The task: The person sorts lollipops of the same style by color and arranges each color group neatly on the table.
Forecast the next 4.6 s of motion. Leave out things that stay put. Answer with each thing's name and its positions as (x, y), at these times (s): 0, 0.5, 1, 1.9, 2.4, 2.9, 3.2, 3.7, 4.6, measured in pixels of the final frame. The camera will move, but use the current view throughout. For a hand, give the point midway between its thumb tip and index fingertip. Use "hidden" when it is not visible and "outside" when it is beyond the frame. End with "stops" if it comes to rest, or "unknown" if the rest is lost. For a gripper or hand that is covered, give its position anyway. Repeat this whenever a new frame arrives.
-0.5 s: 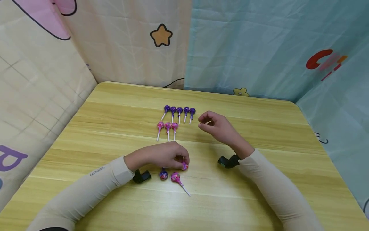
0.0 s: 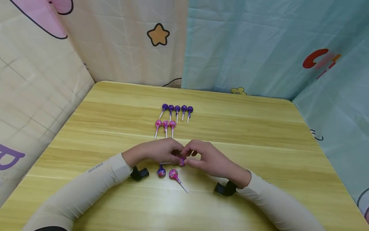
pink lollipop: (181, 162) (176, 162) (179, 161) (180, 150) (180, 131) (181, 124) (180, 124) stops
pink lollipop: (175, 176) (174, 176) (175, 183) stops
left hand: (181, 163) (180, 162) (180, 162) (182, 150) (182, 132) (182, 123) stops
right hand: (182, 159) (173, 179) (172, 183) stops

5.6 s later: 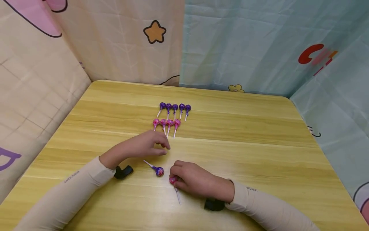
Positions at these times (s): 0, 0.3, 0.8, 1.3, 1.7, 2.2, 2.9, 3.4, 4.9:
pink lollipop: (174, 183) (173, 182) (174, 183) (176, 163) (183, 133) (184, 126) stops
purple lollipop: (158, 171) (158, 171) (158, 178) (158, 179) (159, 178) (159, 178) (159, 178) (160, 174) (191, 111)
left hand: (166, 152) (161, 170) (159, 179) (159, 179) (159, 180) (159, 179) (159, 179) (160, 175) (193, 111)
right hand: (172, 184) (171, 184) (171, 184) (174, 163) (181, 132) (182, 124) (182, 123) (186, 122) (211, 137)

